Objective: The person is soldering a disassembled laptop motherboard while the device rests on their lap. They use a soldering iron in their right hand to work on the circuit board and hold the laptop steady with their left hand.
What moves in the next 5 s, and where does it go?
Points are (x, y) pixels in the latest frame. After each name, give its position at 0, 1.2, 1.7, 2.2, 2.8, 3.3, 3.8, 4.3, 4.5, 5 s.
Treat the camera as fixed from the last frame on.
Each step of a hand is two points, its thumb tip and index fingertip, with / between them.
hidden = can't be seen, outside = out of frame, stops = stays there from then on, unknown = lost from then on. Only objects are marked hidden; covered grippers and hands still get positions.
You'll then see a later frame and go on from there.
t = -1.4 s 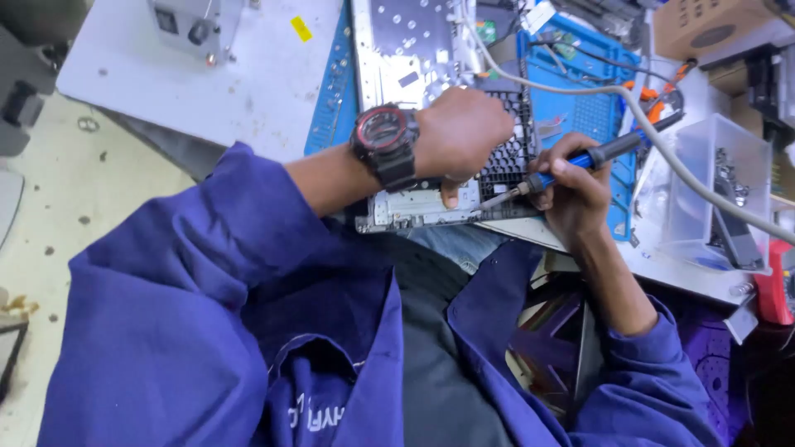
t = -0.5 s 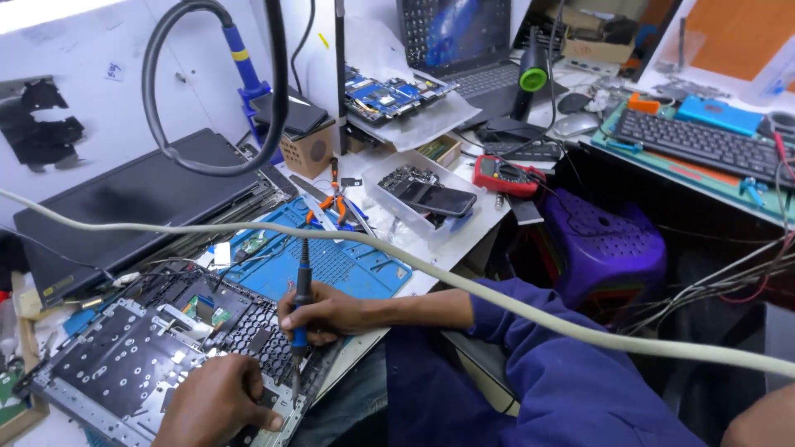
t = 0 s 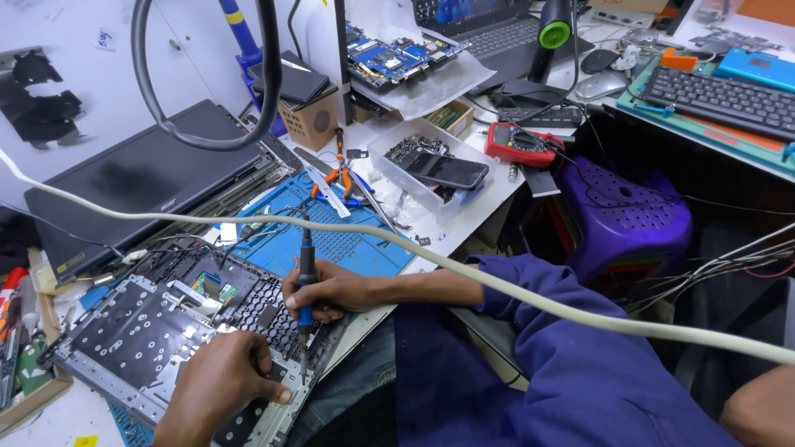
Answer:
blue and black soldering iron: (306, 283) (315, 290) (299, 284) (301, 289) (287, 305) (285, 310) (276, 316) stops
left hand: (288, 404)/(259, 377) (290, 407)/(262, 381) (280, 407)/(247, 382) (271, 394)/(238, 369) (271, 401)/(233, 382) (249, 362)/(230, 341) (275, 394)/(231, 338) (280, 397)/(233, 338) stops
right hand: (288, 304)/(295, 311) (296, 312)/(306, 320) (284, 302)/(290, 303) (286, 321)/(284, 313) (274, 337)/(275, 332) (272, 340)/(273, 335) (264, 344)/(271, 340) stops

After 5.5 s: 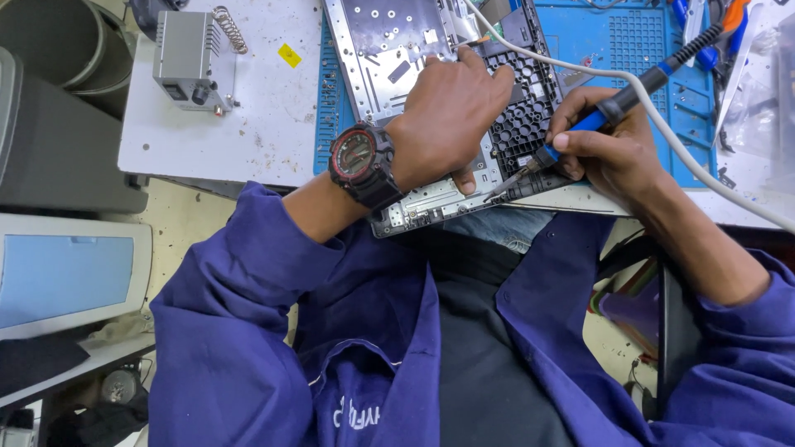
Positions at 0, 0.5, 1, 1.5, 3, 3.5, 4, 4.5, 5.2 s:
left hand: (475, 186)/(486, 93) (479, 176)/(485, 90) (473, 150)/(489, 84) (475, 139)/(493, 78) (479, 133)/(495, 79) (472, 155)/(496, 77) (475, 154)/(496, 77) (478, 144)/(496, 76) (475, 150)/(497, 76)

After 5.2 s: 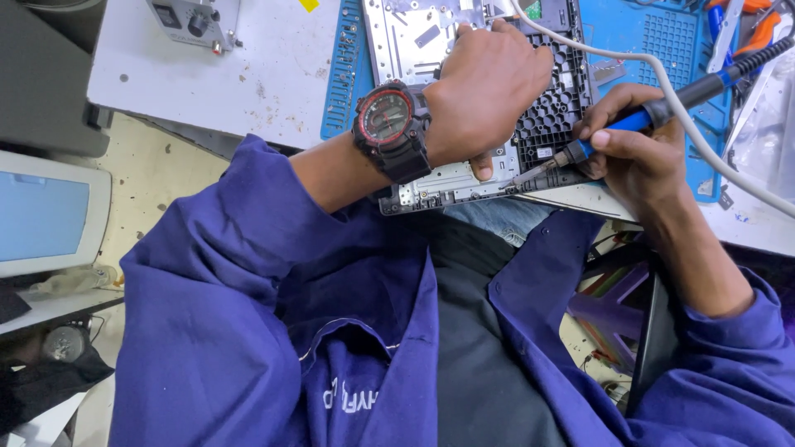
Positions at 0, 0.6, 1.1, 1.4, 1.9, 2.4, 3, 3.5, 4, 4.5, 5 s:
left hand: (492, 135)/(529, 58) (496, 126)/(529, 57) (497, 120)/(530, 57) (500, 114)/(530, 57) (496, 131)/(530, 59) (496, 133)/(529, 57) (502, 120)/(530, 57) (498, 131)/(530, 57) (503, 118)/(529, 59) (504, 125)/(528, 58) (506, 127)/(530, 55)

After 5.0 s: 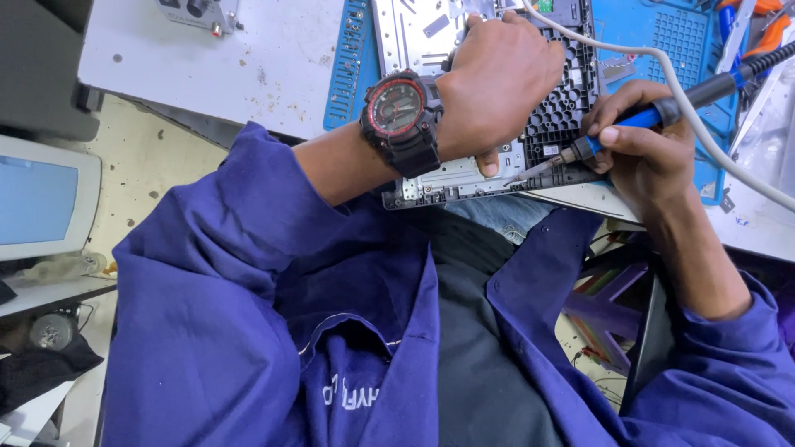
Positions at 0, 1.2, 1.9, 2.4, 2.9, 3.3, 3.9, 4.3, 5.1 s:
left hand: (512, 124)/(540, 50) (514, 105)/(527, 64) (514, 113)/(530, 62) (511, 111)/(520, 75) (513, 118)/(523, 71) (509, 113)/(522, 72) (512, 111)/(527, 66) (513, 114)/(529, 55) (511, 115)/(522, 73)

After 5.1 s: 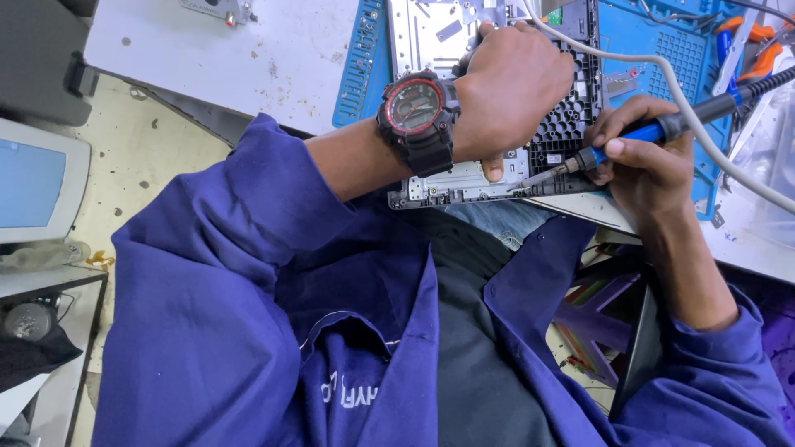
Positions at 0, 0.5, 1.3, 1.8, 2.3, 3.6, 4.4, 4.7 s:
left hand: (515, 123)/(529, 83) (515, 122)/(530, 84) (518, 109)/(532, 80) (515, 117)/(528, 85) (519, 109)/(526, 89) (514, 123)/(526, 86) (509, 157)/(517, 90) (512, 144)/(517, 92)

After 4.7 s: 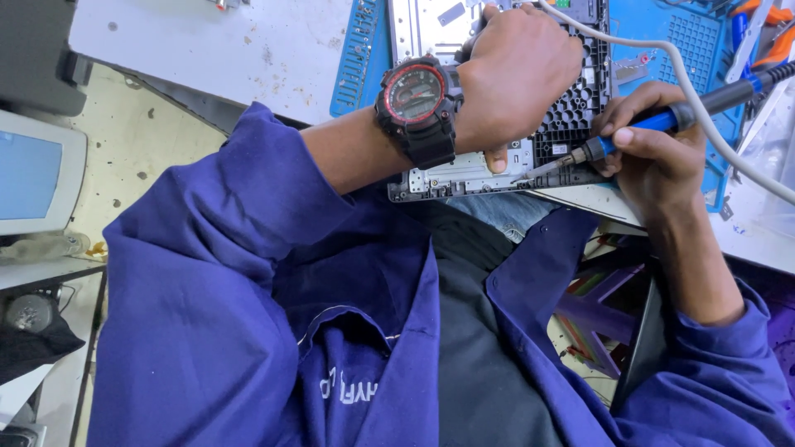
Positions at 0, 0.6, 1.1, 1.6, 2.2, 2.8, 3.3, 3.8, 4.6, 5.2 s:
blue and black soldering iron: (663, 120) (662, 121) (662, 123) (658, 124) (671, 120) (675, 135) (669, 135) (679, 134) (666, 141) (661, 143)
left hand: (516, 135)/(522, 80) (511, 141)/(533, 51) (523, 113)/(532, 59) (514, 130)/(531, 60) (512, 122)/(528, 58) (514, 116)/(531, 68) (519, 86)/(537, 59) (537, 106)/(539, 119) (539, 104)/(536, 110) (536, 96)/(531, 105)
right hand: (616, 137)/(612, 131) (615, 138)/(613, 132) (618, 138)/(611, 134) (613, 137)/(606, 133) (625, 131)/(614, 129) (629, 161)/(624, 144) (622, 163)/(619, 147) (636, 163)/(629, 148) (618, 170)/(621, 153) (616, 171)/(615, 157)

